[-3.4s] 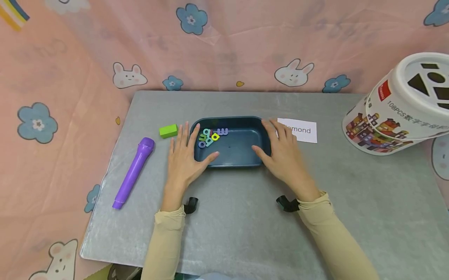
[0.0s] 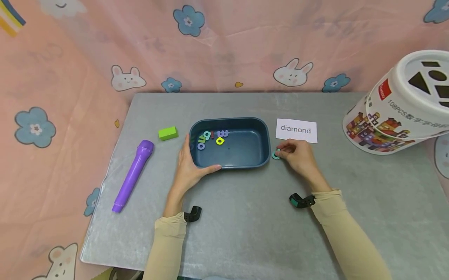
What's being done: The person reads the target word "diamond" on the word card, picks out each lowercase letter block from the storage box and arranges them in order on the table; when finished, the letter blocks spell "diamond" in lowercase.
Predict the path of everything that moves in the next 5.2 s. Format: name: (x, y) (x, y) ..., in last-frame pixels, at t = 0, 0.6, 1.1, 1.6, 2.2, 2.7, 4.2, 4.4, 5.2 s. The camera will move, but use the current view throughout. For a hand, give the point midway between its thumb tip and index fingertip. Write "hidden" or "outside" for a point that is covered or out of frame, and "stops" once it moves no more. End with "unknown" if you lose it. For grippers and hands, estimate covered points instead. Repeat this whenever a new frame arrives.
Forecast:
red letter i: (213, 135) (213, 135) (213, 135) (213, 135) (212, 136) (215, 146) (284, 148) (286, 149) (283, 154)
right hand: (283, 151) (283, 149) (258, 140) (222, 146) (216, 143) (223, 147) (287, 145) (290, 149) (289, 151)

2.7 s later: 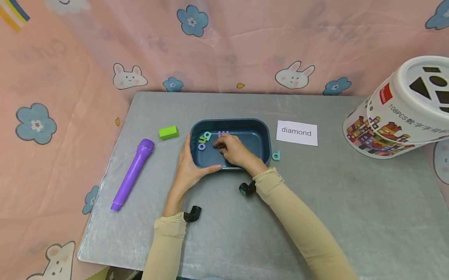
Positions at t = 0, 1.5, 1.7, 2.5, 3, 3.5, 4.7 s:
red letter i: (216, 146) (285, 149) (286, 151) (284, 156) stops
right hand: (223, 147) (288, 147) (290, 151) (290, 153) (288, 147) (251, 143) (232, 148)

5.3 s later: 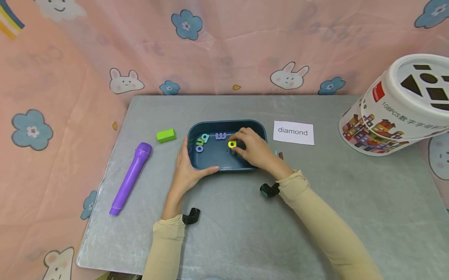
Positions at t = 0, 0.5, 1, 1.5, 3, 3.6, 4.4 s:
yellow letter a: (232, 144) (269, 137) (289, 152) (289, 156) stops
purple letter m: (220, 136) (220, 136) (220, 136) (220, 136) (219, 136) (228, 152) (258, 144)
right hand: (237, 146) (273, 139) (293, 153) (292, 155) (226, 145) (229, 150) (262, 138)

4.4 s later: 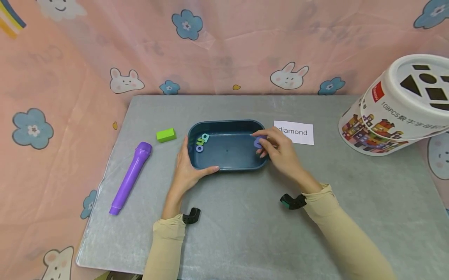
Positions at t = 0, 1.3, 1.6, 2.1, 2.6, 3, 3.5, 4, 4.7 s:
purple letter m: (258, 143) (298, 155) stops
purple letter o: (199, 149) (199, 149) (199, 149) (199, 149) (199, 149) (199, 149) (199, 149) (199, 149) (211, 154)
right hand: (262, 138) (303, 150) (306, 154) (307, 151) (301, 147) (258, 145) (219, 153) (208, 152) (215, 155)

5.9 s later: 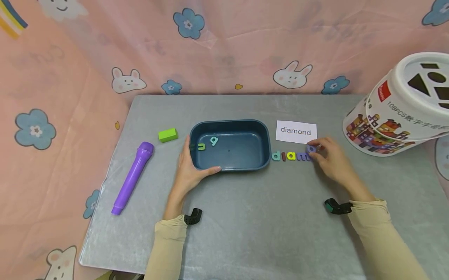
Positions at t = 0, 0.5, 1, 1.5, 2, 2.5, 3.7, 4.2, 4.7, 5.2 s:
purple letter o: (311, 149) (314, 157) stops
green letter n: (201, 147) (201, 147) (201, 147) (201, 147) (201, 147) (202, 152) (289, 130) (322, 142) (324, 155) (323, 158)
right hand: (313, 149) (316, 157) (283, 148) (232, 150) (211, 151) (211, 156) (290, 130) (321, 139) (328, 151) (326, 153)

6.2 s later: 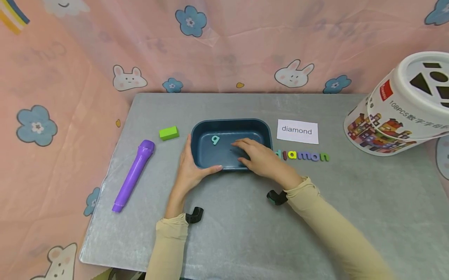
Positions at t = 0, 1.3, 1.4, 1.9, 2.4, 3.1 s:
teal letter d: (215, 140) (231, 150) (231, 150) (242, 142) (287, 139) (336, 155)
right hand: (241, 152) (236, 154) (236, 154) (247, 141) (288, 138) (340, 149)

